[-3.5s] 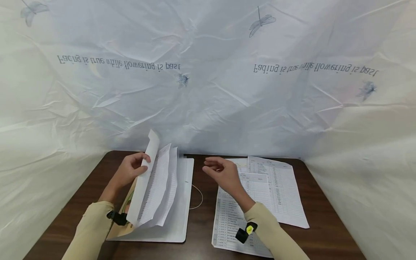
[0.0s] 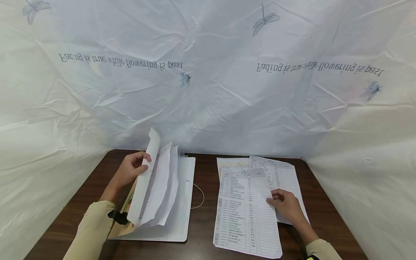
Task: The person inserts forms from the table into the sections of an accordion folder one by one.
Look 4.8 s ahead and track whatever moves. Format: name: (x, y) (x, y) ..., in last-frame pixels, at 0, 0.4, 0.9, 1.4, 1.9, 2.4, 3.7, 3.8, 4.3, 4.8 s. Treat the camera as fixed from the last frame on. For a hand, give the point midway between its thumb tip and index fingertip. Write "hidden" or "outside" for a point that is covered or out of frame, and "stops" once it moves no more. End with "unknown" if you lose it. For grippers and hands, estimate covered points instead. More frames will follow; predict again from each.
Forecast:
printed paper form with a long table: (247, 210) (248, 210) (249, 205) (248, 199) (242, 192) (234, 188) (210, 186) (208, 185) (203, 184) (196, 184)
right hand: (272, 200) (274, 198) (276, 192) (275, 186) (268, 179) (259, 173) (234, 168) (232, 167) (228, 166) (222, 168)

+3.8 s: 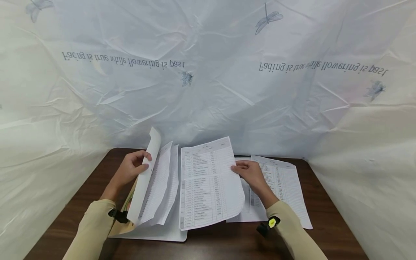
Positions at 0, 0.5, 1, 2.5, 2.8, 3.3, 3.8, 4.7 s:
printed paper form with a long table: (209, 184) (204, 183) (197, 184) (185, 187) (182, 188) (180, 189) (178, 190) (177, 192)
right hand: (234, 167) (229, 166) (223, 168) (207, 172) (202, 173) (195, 176) (188, 179) (181, 181)

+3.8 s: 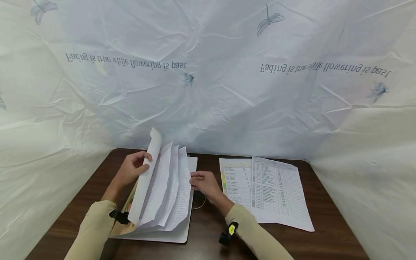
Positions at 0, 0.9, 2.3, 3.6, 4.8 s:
right hand: (189, 180) (182, 182) (189, 179) (281, 178) (306, 190)

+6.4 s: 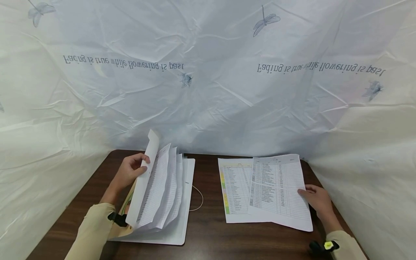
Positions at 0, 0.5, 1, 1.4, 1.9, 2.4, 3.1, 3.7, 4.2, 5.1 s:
creased printed paper form: (278, 189) (278, 186) (278, 186) (272, 184) (258, 185) (246, 186) (231, 189) (220, 191) (215, 192) (208, 191)
right hand: (307, 190) (307, 187) (306, 186) (300, 183) (284, 181) (270, 182) (254, 182) (242, 183) (236, 183) (230, 183)

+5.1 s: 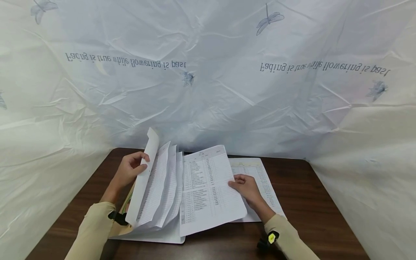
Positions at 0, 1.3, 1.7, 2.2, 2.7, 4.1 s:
creased printed paper form: (209, 190) (198, 189) (197, 189) (200, 187) (195, 189) (189, 193)
right hand: (231, 182) (221, 186) (220, 186) (222, 183) (219, 184) (213, 190)

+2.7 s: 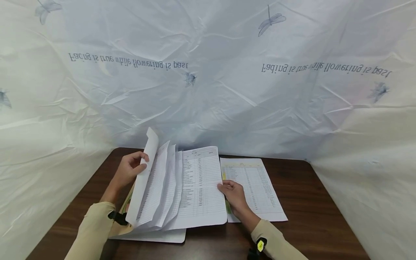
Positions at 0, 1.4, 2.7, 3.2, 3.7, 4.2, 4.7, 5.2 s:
creased printed paper form: (196, 189) (190, 193) (183, 194) (181, 195) stops
right hand: (221, 185) (214, 191) (195, 188) (189, 188) (185, 188) (182, 190) (182, 191) (195, 182)

